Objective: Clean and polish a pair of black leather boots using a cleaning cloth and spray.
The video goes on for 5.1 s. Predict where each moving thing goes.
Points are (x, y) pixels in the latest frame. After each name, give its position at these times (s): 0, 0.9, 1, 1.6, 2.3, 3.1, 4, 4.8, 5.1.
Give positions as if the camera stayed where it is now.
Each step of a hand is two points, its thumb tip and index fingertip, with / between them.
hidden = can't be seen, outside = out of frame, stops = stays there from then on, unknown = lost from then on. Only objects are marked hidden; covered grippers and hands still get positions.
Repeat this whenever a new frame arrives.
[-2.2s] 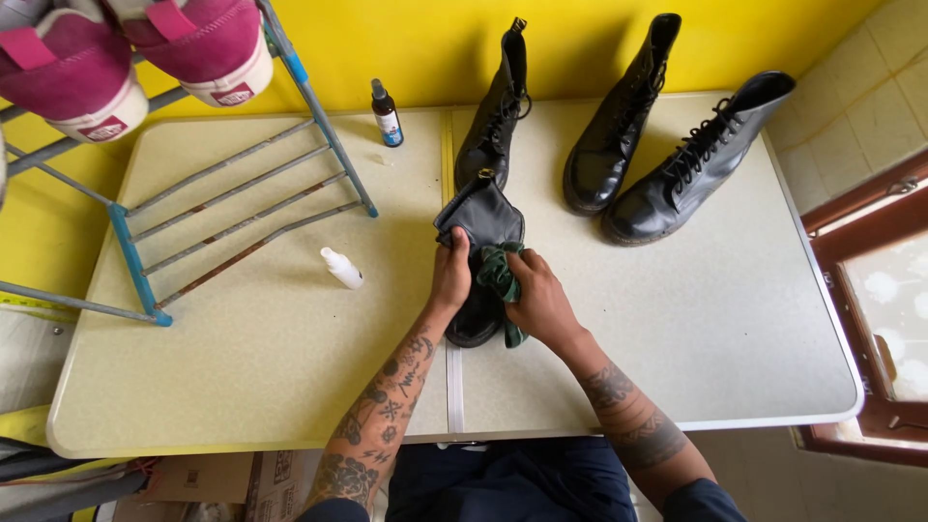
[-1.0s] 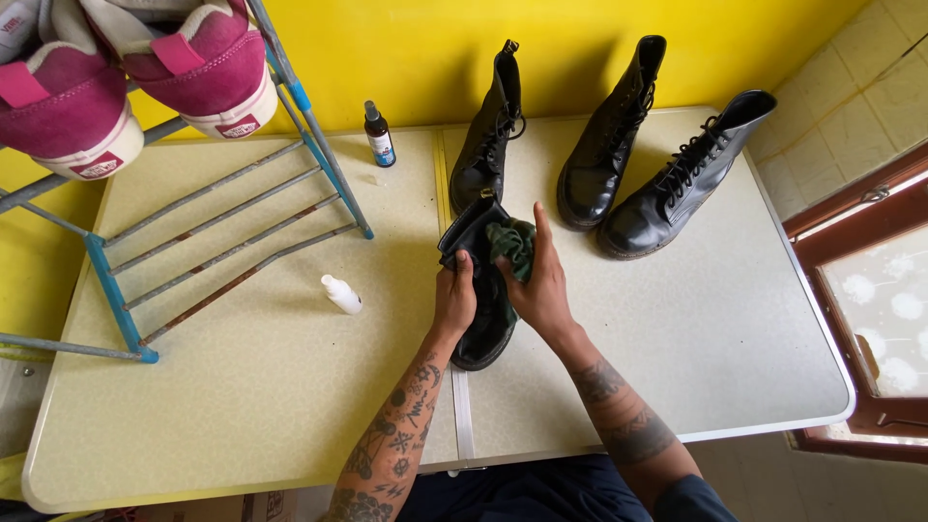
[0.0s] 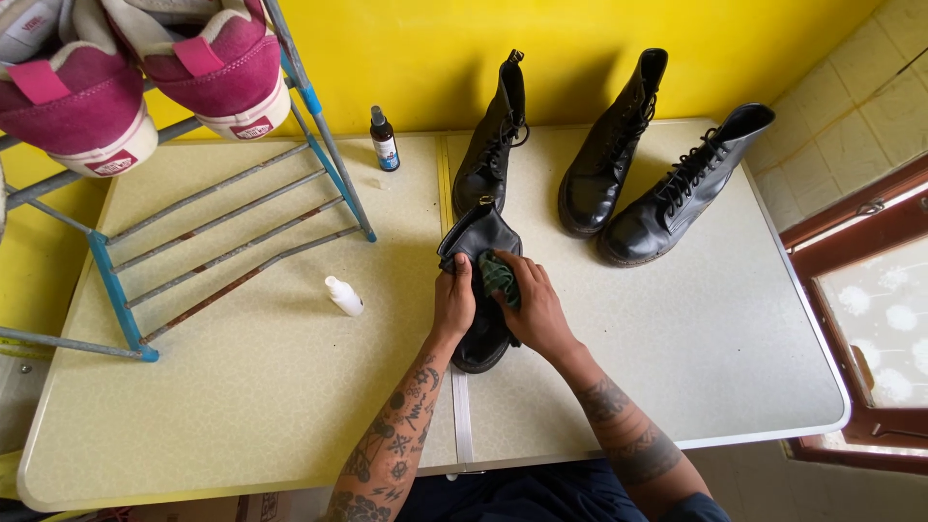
dark green cloth: (499, 278) (513, 302) (517, 292) (510, 300) (512, 287) (511, 280) (508, 285) (520, 267) (509, 253)
left hand: (460, 254)/(476, 272) (466, 257)/(473, 283) (468, 258)/(474, 284) (472, 261)/(477, 289) (484, 266)/(487, 289) (476, 260)/(477, 289) (470, 262)/(474, 290) (489, 268)/(489, 282) (497, 268)/(498, 268)
right hand: (497, 294)/(500, 250) (509, 305)/(508, 264) (512, 295)/(511, 256) (505, 299)/(505, 263) (504, 289)/(509, 254) (504, 286)/(510, 253) (501, 288)/(505, 255) (508, 275)/(513, 244) (501, 249)/(511, 222)

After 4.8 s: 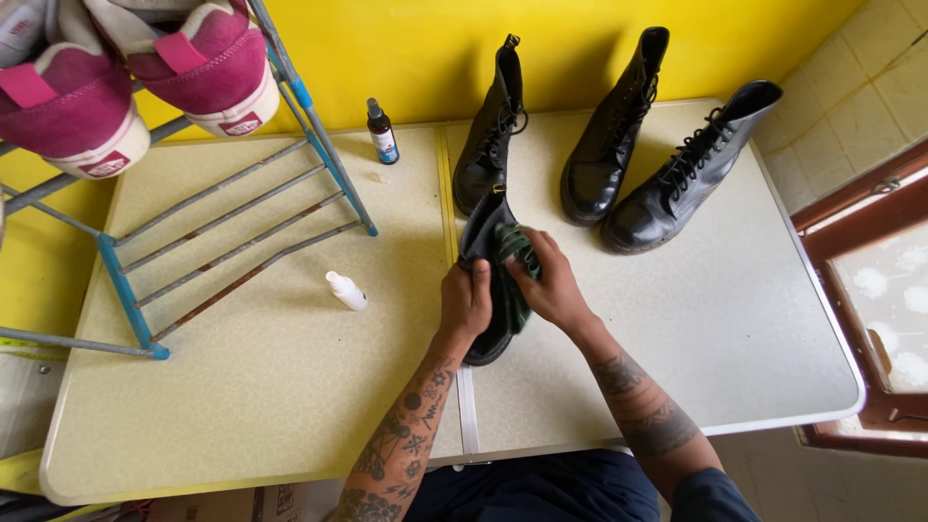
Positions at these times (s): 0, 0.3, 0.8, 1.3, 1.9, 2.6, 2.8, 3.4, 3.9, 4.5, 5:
dark green cloth: (516, 260) (505, 246) (509, 217) (530, 236) (528, 268) (510, 281) (500, 244) (504, 257) (508, 273) (495, 265) (506, 247)
left hand: (485, 261)/(487, 275) (493, 261)/(496, 261) (499, 227)/(480, 198) (484, 222)/(489, 203) (455, 222)/(477, 210) (452, 230)/(469, 210) (453, 231)/(473, 209) (453, 234)/(472, 211) (454, 234)/(475, 213) (443, 233)/(472, 212) (447, 234)/(474, 212)
right hand: (504, 268)/(509, 237) (497, 242)/(506, 214) (499, 217)/(501, 205) (505, 232)/(504, 211) (499, 262)/(500, 238) (490, 266)/(499, 246) (488, 243)/(499, 218) (492, 257)/(505, 231) (495, 263)/(507, 238) (488, 265)/(496, 238) (495, 249)/(509, 222)

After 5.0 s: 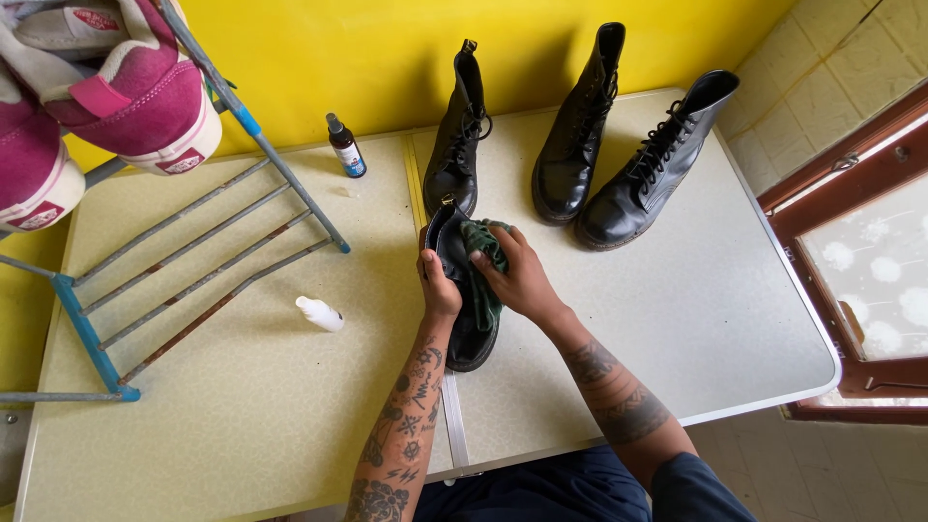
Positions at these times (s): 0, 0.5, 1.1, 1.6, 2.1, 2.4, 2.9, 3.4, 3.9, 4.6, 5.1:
black leather boot: (464, 287) (463, 287) (458, 287) (466, 287) (463, 272) (467, 271) (467, 267) (459, 269) (463, 267) (469, 268) (471, 267)
dark green cloth: (483, 257) (492, 292) (477, 282) (483, 240) (494, 262) (494, 262) (516, 256) (480, 264) (496, 248) (508, 252) (500, 282)
left hand: (420, 248)/(447, 222) (419, 249)/(446, 223) (424, 249)/(446, 218) (473, 267)/(447, 230) (487, 345)/(442, 279) (482, 309)/(454, 263) (454, 252)/(455, 263) (451, 256)/(453, 258) (459, 264)/(463, 266) stops
right hand: (471, 261)/(484, 231) (479, 287)/(487, 261) (471, 287)/(480, 248) (471, 251)/(489, 212) (487, 278)/(488, 232) (495, 273)/(494, 229) (506, 277)/(505, 247) (480, 287)/(477, 243) (491, 269)/(495, 225) (497, 268)/(509, 233) (499, 294)/(504, 255)

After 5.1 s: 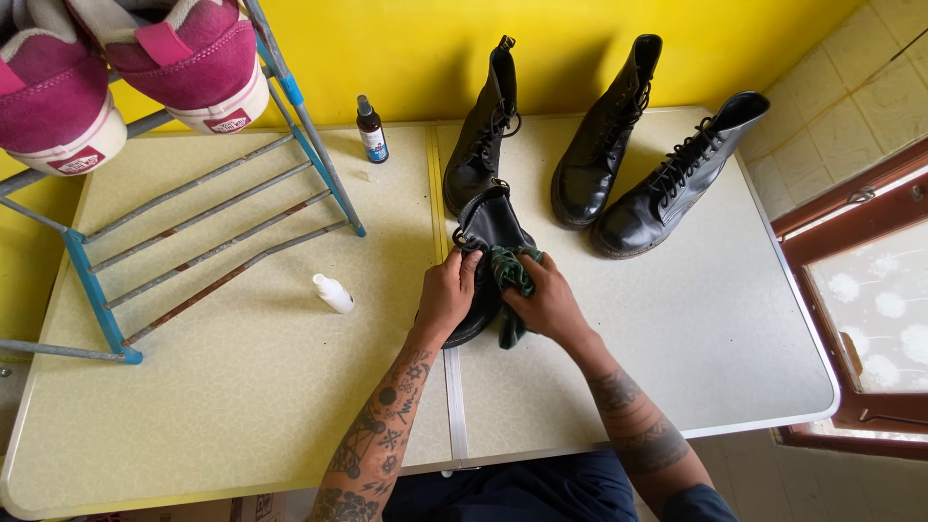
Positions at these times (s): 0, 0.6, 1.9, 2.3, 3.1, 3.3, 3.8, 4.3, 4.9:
black leather boot: (486, 262) (483, 264) (473, 262) (471, 264) (470, 265) (469, 264) (468, 266) (468, 266) (457, 261)
dark green cloth: (512, 280) (507, 280) (502, 247) (497, 242) (497, 255) (498, 243) (504, 264) (492, 241) (488, 231)
left hand: (477, 253)/(473, 258) (476, 252)/(471, 254) (455, 222)/(470, 218) (452, 223)/(472, 235) (453, 227)/(472, 229) (451, 230)/(469, 232) (453, 228)/(468, 244) (461, 230)/(461, 260) (446, 233)/(451, 265)
right hand: (510, 292)/(518, 254) (507, 295)/(515, 257) (498, 253)/(497, 216) (499, 246)/(498, 207) (495, 253)/(495, 220) (497, 253)/(495, 217) (502, 263)/(499, 228) (493, 253)/(504, 217) (484, 247)/(512, 192)

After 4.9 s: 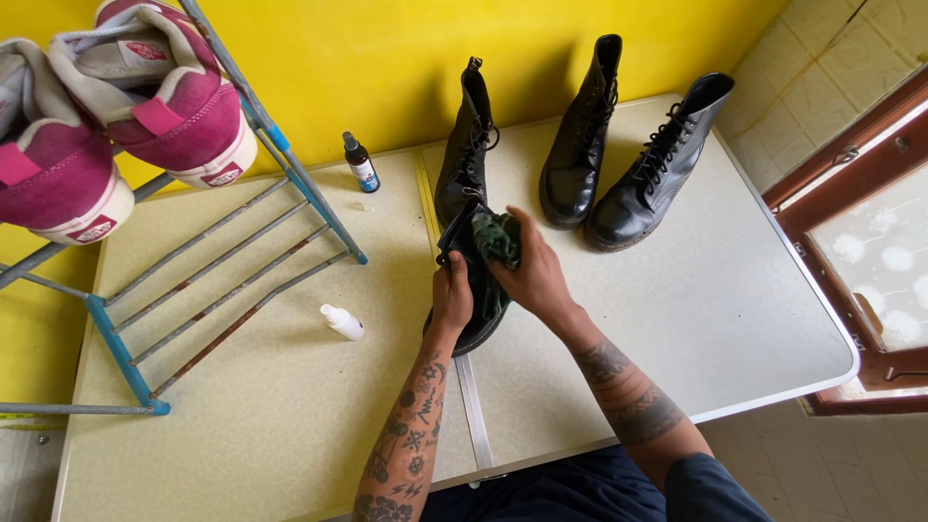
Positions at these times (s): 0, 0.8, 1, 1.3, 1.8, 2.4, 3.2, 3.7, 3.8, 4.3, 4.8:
dark green cloth: (496, 246) (492, 245) (491, 272) (511, 276) (501, 289) (478, 250) (492, 255) (491, 223) (479, 236) (519, 279) (500, 266)
left hand: (456, 253)/(465, 283) (456, 253)/(461, 288) (452, 253)/(461, 284) (456, 254)/(463, 284) (450, 258)/(464, 275) (450, 253)/(467, 277) (452, 252)/(471, 272) (458, 252)/(469, 281) (458, 253)/(471, 279) (461, 248)/(469, 278) (438, 246)/(464, 229)
right hand: (494, 262)/(514, 207) (494, 267)/(488, 222) (496, 284)/(486, 242) (503, 284)/(504, 245) (505, 294)/(502, 254) (482, 258)/(477, 218) (503, 264)/(486, 231) (502, 246)/(496, 193) (494, 253)/(481, 213) (522, 288)/(516, 255) (511, 288)/(502, 248)

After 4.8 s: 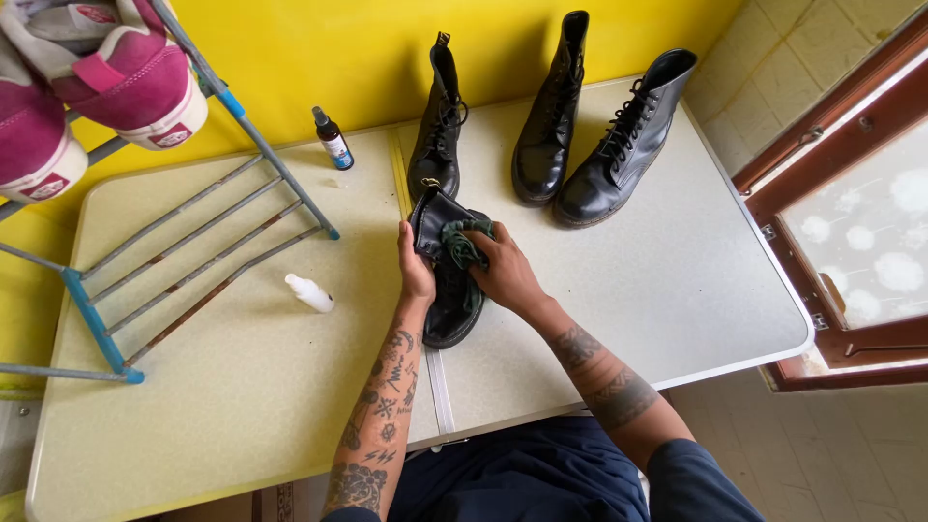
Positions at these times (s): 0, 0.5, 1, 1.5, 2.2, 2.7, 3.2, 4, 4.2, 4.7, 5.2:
dark green cloth: (464, 242) (461, 232) (474, 229) (474, 256) (479, 261) (461, 260) (459, 237) (457, 232) (451, 234) (482, 233) (479, 257)
left hand: (403, 223)/(432, 207) (432, 237)/(451, 193) (431, 222)/(457, 206) (420, 223)/(456, 204) (420, 225)/(454, 205) (417, 230)/(448, 205) (422, 227)/(455, 211) (410, 222)/(443, 209) (409, 223)/(445, 213) (424, 225)/(448, 210) (429, 222)/(443, 200)
right hand: (475, 264)/(465, 225) (472, 256)/(462, 214) (477, 254)/(471, 205) (483, 270)/(471, 238) (484, 273)/(477, 237) (460, 256)/(465, 233) (464, 244)/(461, 217) (460, 235)/(458, 209) (451, 252)/(446, 222) (472, 245)/(473, 221) (482, 263)/(479, 235)

